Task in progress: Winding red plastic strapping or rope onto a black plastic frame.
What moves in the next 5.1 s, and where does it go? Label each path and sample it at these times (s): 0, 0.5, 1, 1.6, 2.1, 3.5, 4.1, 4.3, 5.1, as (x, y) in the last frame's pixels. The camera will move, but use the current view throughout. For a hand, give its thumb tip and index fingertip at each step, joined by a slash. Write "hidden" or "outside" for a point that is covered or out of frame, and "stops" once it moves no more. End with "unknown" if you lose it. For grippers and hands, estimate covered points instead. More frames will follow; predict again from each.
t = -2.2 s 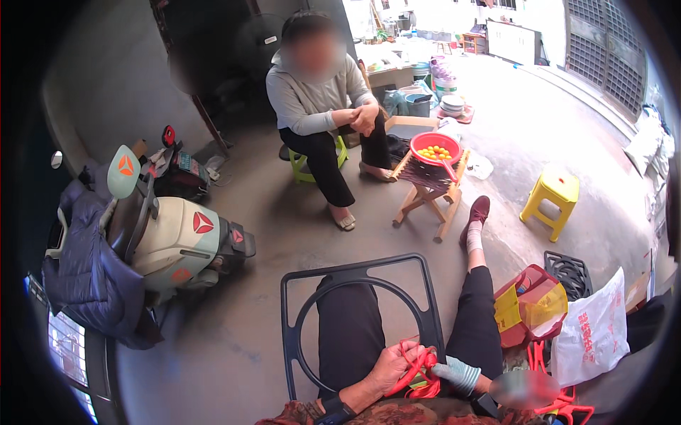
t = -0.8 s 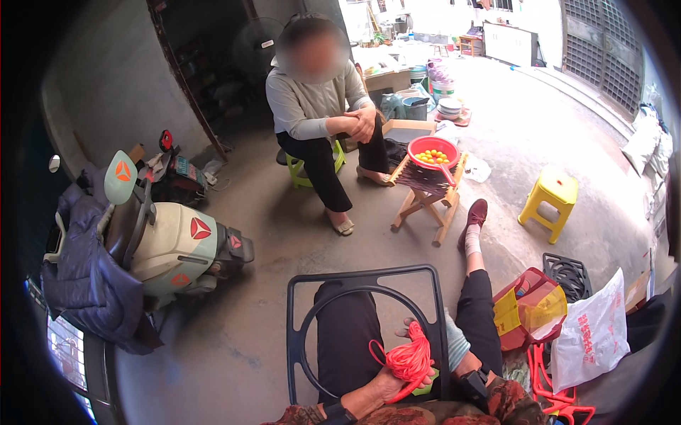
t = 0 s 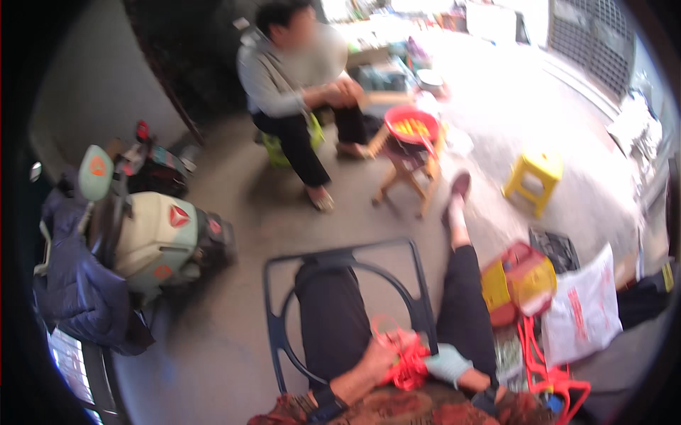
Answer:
black plastic frame with inner ring: (349, 321) (351, 317) (349, 320) (352, 315) (350, 316) (353, 314) (364, 310) stops
bundle of red plastic rope: (409, 364) (458, 305) (500, 321) (463, 295) (435, 344) (500, 326) (452, 305) (429, 273) (478, 200)
left hand: (409, 335)/(414, 335) (403, 328)/(410, 332) (402, 332)/(410, 341) (405, 326)/(410, 330) (407, 333)/(414, 331) (403, 322)/(411, 328) (417, 330)/(421, 339) (425, 336)/(429, 343) (386, 375)/(373, 381)
right hand: (417, 360)/(416, 355) (495, 286)/(478, 287) (516, 287)/(497, 294) (452, 294)/(463, 277) (432, 276)/(396, 295) (509, 295)/(496, 303) (467, 270)/(441, 284) (451, 248)/(441, 236) (522, 198)/(496, 191)

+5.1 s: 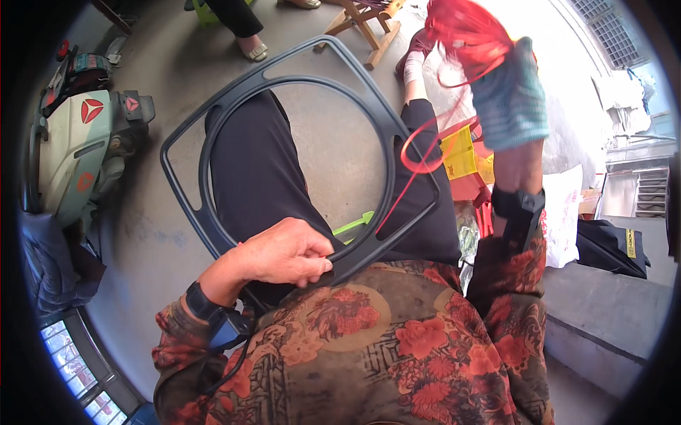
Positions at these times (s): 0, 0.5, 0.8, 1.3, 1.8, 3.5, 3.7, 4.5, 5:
black plastic frame with inner ring: (300, 170) (312, 172) (300, 172) (287, 165) (236, 181) (270, 161) (268, 159) (264, 166) (262, 166)
bundle of red plastic rope: (468, 34) (380, 18) (363, 187) (361, 198) (450, 195) (342, 171) (338, 169) (497, 177) (493, 187)
left hand: (329, 265)/(312, 274) (384, 233)/(369, 247) (379, 213)/(378, 213) (351, 212)/(361, 227) (276, 180)/(280, 172) (337, 199)/(340, 206) (321, 174)/(335, 199) (315, 184)/(338, 193) (327, 189)/(328, 190)
right hand: (533, 49)/(494, 34) (355, 59)/(365, 56) (354, 204)/(363, 166) (359, 213)/(345, 222) (441, 205)/(449, 193) (329, 151)/(328, 113) (348, 145)/(318, 162) (516, 141)/(495, 144) (512, 160)/(483, 153)

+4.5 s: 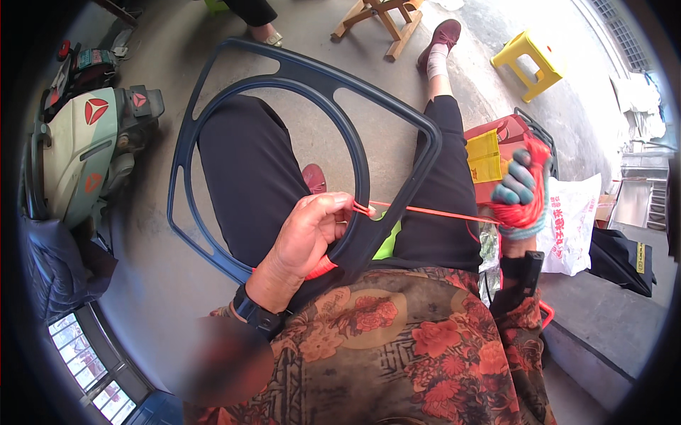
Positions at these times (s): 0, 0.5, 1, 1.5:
bundle of red plastic rope: (526, 191) (519, 199) (364, 179) (359, 165)
left hand: (341, 196)/(365, 206) (353, 200)/(354, 201) (362, 205)/(364, 217) (346, 187)/(369, 201)
right hand: (546, 155)/(527, 158) (539, 171)/(511, 162) (367, 163)/(346, 132) (388, 121)/(373, 121)

